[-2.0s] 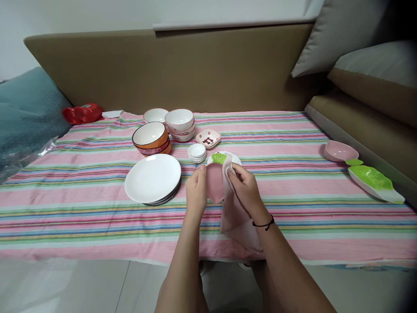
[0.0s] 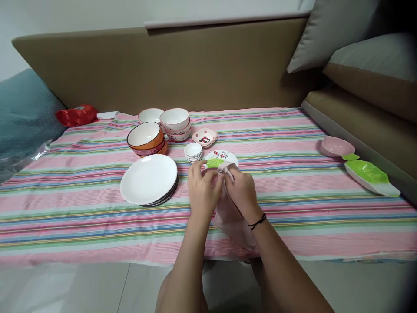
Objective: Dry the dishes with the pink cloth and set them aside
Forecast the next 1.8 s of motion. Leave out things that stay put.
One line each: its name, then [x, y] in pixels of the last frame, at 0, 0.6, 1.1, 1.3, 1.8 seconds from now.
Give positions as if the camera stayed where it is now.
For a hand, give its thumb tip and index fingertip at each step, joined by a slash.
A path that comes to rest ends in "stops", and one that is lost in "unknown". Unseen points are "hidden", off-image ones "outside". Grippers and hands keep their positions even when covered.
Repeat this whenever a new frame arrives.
pink strawberry-shaped dish with green leaf: [216, 177] [213, 178] [209, 175] [207, 173] [212, 177]
pink cloth: [231, 213] [230, 209] [231, 204] [229, 200] [231, 205]
left hand: [219, 174]/[217, 174] [205, 170]/[204, 171] [209, 183]/[209, 170] [207, 178]/[207, 167] [212, 175]/[211, 171]
right hand: [227, 174]/[225, 178] [226, 173]/[225, 177] [226, 172]/[224, 158] [225, 171]/[225, 164] [226, 174]/[229, 179]

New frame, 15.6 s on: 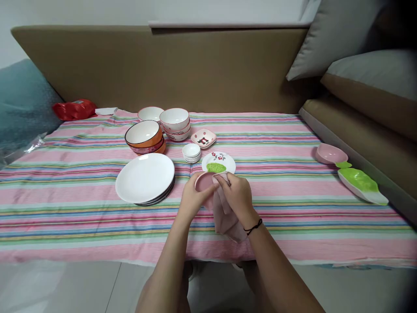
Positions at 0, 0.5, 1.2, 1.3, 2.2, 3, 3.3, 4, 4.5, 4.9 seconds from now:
pink strawberry-shaped dish with green leaf: [210, 182] [220, 175] [225, 171] [225, 171] [208, 175] [215, 184] [214, 175] [218, 174] [212, 174] [213, 174]
pink cloth: [227, 211] [231, 205] [230, 201] [228, 200] [221, 196] [225, 204] [224, 198] stops
left hand: [218, 182]/[212, 173] [217, 179]/[202, 163] [217, 178]/[218, 179] [209, 176]/[212, 178] [210, 179]/[207, 167] [216, 179]/[211, 191] [204, 169]/[206, 182] [209, 169]/[208, 183] [200, 166]/[205, 179] [202, 168]/[203, 182]
right hand: [218, 175]/[226, 188] [231, 168]/[229, 175] [237, 170]/[242, 179] [236, 171]/[243, 182] [227, 175]/[228, 165] [220, 181]/[228, 188] [221, 180]/[228, 170] [222, 181]/[231, 189] [224, 183]/[227, 192] [221, 179]/[230, 191]

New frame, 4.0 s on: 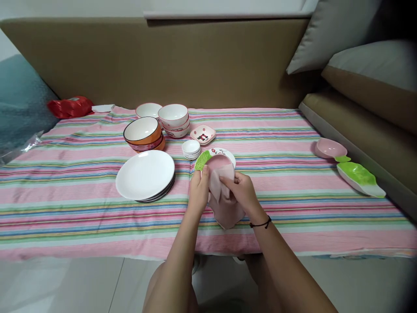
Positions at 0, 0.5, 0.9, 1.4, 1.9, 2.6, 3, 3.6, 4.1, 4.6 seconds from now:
pink strawberry-shaped dish with green leaf: [218, 170] [212, 169] [213, 170] [214, 170] [209, 170] [215, 169] [212, 169] [207, 167] [215, 176] [213, 177]
left hand: [208, 165]/[208, 179] [200, 162]/[204, 175] [202, 164]/[203, 178] [202, 164]/[204, 177] [196, 163]/[196, 178] [204, 165]/[204, 176] [200, 164]/[199, 181] [196, 161]/[198, 171] [214, 172]/[210, 186] [210, 174]/[209, 188]
right hand: [221, 176]/[230, 184] [224, 178]/[226, 188] [220, 175]/[229, 187] [219, 176]/[227, 184] [220, 177]/[222, 185] [217, 175]/[222, 181] [218, 173]/[224, 180] [219, 177]/[225, 183] [221, 173]/[235, 183] [218, 175]/[230, 185]

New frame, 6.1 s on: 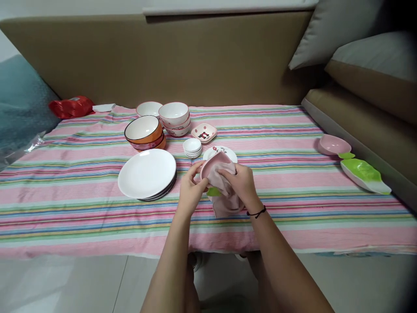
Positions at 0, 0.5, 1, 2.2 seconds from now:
pink strawberry-shaped dish with green leaf: [214, 170] [219, 179] [220, 166] [222, 167]
left hand: [210, 180]/[207, 163] [216, 183]/[218, 170] [221, 178]/[212, 163] [223, 173]/[209, 159]
right hand: [218, 169]/[230, 178] [223, 168]/[234, 174] [216, 173]/[228, 165] [222, 171]/[229, 164]

